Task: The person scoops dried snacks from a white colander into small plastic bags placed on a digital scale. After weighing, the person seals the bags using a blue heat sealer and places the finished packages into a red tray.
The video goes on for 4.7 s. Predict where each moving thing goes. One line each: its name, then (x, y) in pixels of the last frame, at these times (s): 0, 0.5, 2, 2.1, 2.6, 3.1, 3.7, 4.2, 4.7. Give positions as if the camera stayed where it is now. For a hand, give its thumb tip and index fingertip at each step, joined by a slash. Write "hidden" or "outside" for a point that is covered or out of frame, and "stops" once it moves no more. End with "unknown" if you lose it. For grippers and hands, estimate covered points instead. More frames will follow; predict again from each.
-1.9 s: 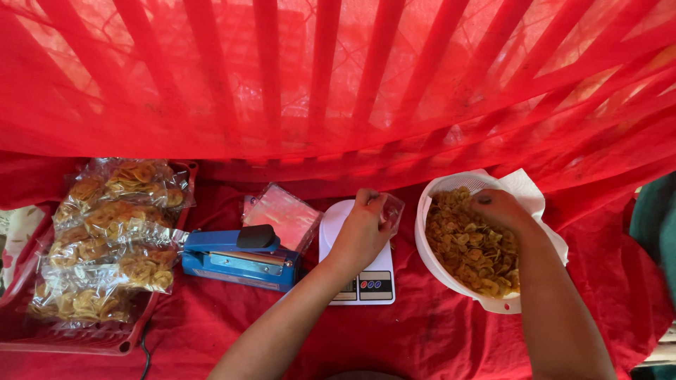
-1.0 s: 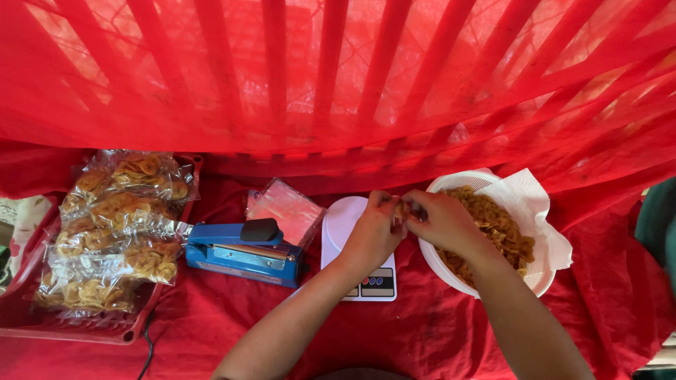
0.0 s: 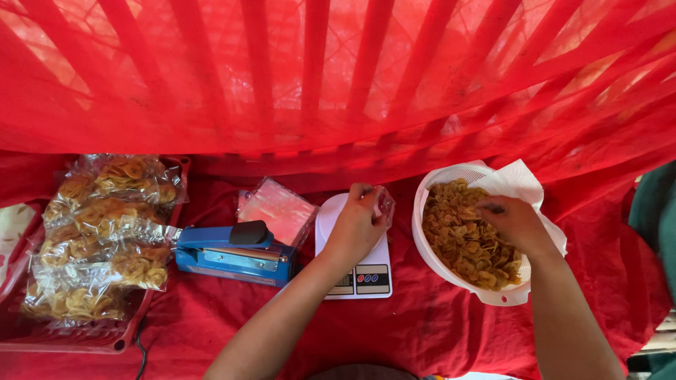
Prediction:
small clear plastic bag: (382, 207) (387, 210) (401, 214) (400, 215) (387, 199) (401, 211) (384, 205) (389, 207) (377, 200)
left hand: (386, 218)/(382, 191) (389, 221)/(384, 191) (406, 222)/(401, 197) (409, 221)/(403, 198) (390, 207)/(384, 178) (404, 221)/(399, 193) (387, 210)/(382, 185) (392, 213)/(384, 188) (374, 204)/(372, 181)
right hand: (477, 214)/(474, 207) (421, 196)/(422, 182) (415, 207)/(414, 203) (407, 207)/(404, 201) (510, 225)/(510, 217) (457, 196)/(452, 186) (494, 216)/(490, 212) (467, 189)/(460, 186) (391, 206)/(385, 186)

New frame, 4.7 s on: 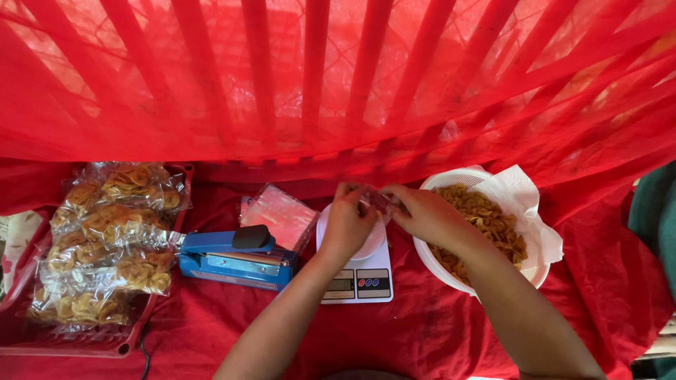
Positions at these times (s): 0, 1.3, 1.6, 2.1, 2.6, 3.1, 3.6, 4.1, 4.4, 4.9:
small clear plastic bag: (376, 205) (377, 205) (376, 208) (394, 219) (391, 214) (388, 213) (398, 216) (384, 212) (391, 216) (364, 213)
left hand: (374, 209)/(372, 186) (377, 212)/(378, 186) (376, 216)/(378, 189) (397, 222)/(398, 202) (391, 221)/(388, 194) (386, 218)/(385, 191) (401, 220)/(398, 195) (384, 218)/(378, 190) (391, 223)/(386, 196) (359, 208)/(357, 189)
right hand: (391, 211)/(384, 191) (479, 221)/(477, 210) (475, 218)/(483, 216) (396, 206)/(400, 200) (400, 201)/(402, 190) (482, 210)/(478, 203) (414, 198)/(415, 185) (478, 236)/(477, 230) (454, 201)/(451, 194) (389, 222)/(374, 215)

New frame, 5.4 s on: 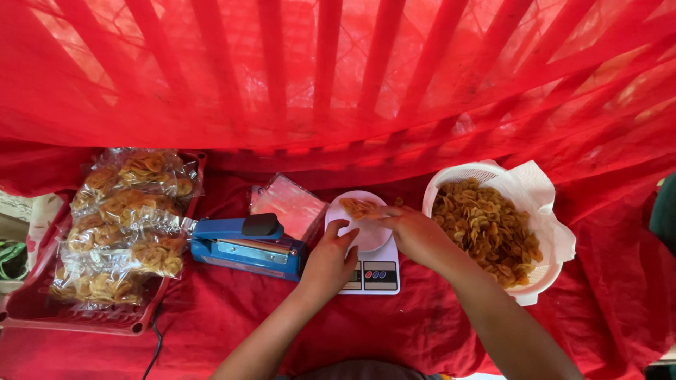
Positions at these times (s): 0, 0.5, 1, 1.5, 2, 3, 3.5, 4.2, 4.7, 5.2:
small clear plastic bag: (361, 216) (363, 218) (367, 217) (401, 213) (411, 217) (391, 211) (393, 220) (392, 212) (399, 219) (399, 217)
left hand: (355, 249)/(358, 231) (356, 248)/(367, 238) (364, 229)/(373, 221) (399, 218)/(403, 199) (418, 228)/(421, 206) (393, 221)/(396, 197) (390, 229)/(399, 205) (388, 223)/(395, 197) (392, 229)/(402, 203) (399, 225)/(406, 203)
right hand: (396, 233)/(374, 225) (473, 229)/(471, 220) (486, 246)/(485, 232) (485, 246)/(489, 242) (434, 212)/(428, 201) (498, 273)/(495, 264) (479, 233)/(480, 228) (478, 270)/(478, 263) (492, 241)/(490, 232) (413, 213)/(407, 203)

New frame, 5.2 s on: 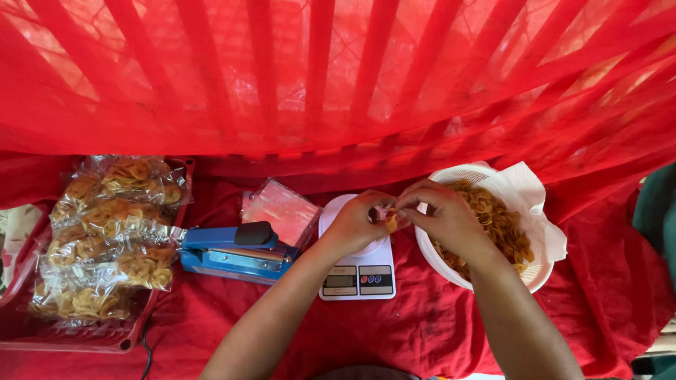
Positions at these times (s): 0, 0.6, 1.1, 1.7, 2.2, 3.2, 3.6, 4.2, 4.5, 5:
small clear plastic bag: (390, 217) (356, 212) (345, 228) (350, 227) (369, 230) (363, 205) (362, 210) (376, 200) (366, 205) (368, 207)
left hand: (391, 226)/(397, 203) (344, 215)/(358, 202) (347, 258)/(364, 249) (344, 265)/(358, 251) (350, 237)/(344, 229) (365, 222)/(353, 213) (355, 209)/(338, 206) (362, 198)/(368, 195) (342, 195)/(358, 192) (344, 200)/(351, 196)
right hand: (404, 214)/(397, 204) (373, 216)/(370, 209) (382, 262)/(369, 254) (418, 255)/(408, 244) (387, 233)/(391, 222) (381, 214)/(365, 190) (384, 200)/(377, 196) (406, 188)/(395, 185) (388, 197)/(384, 190) (385, 196)/(375, 193)

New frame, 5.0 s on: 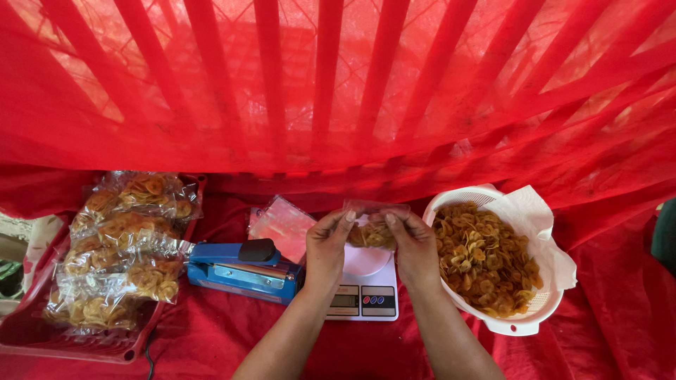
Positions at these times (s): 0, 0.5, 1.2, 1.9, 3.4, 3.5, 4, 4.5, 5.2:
small clear plastic bag: (373, 225) (377, 224) (383, 219) (374, 218) (238, 273) (238, 274) (234, 274) stops
left hand: (350, 217)/(357, 213) (355, 216)/(357, 215) (350, 209)/(353, 208) (345, 208)/(348, 206) (228, 287)/(226, 269) (231, 283)/(229, 266) (234, 283)/(219, 267) (244, 281)/(212, 264) (249, 283)/(207, 264)
right hand: (391, 215)/(380, 212) (409, 214)/(393, 207) (422, 209)/(413, 194) (406, 221)/(400, 206) (257, 283)/(238, 279) (258, 284)/(238, 281) (258, 286)/(239, 283) (268, 294)/(246, 278) (253, 264)/(240, 236)

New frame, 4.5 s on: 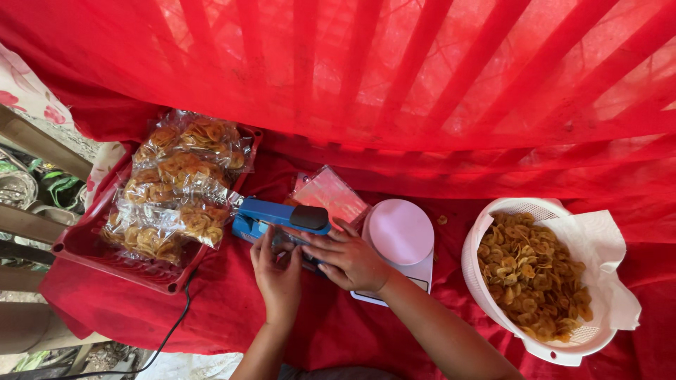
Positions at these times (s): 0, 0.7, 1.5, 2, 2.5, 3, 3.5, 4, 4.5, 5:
small clear plastic bag: (289, 237) (289, 236) (290, 226) (290, 227) (292, 225) (294, 224) (291, 226) stops
left hand: (298, 248)/(272, 224) (303, 251)/(268, 224) (298, 252)/(262, 225) (298, 253)/(262, 227) (295, 248)/(281, 234) (299, 250)/(275, 231) (297, 250)/(272, 229) (299, 243)/(272, 221) (300, 244)/(269, 223) (281, 244)/(274, 241)
right hand: (320, 266)/(303, 246) (312, 233)/(304, 204) (323, 250)/(307, 234) (324, 253)/(311, 237) (325, 251)/(313, 237) (328, 251)/(315, 237) (326, 252)/(313, 235) (310, 231)/(297, 214) (321, 248)/(305, 227) (324, 252)/(314, 233)

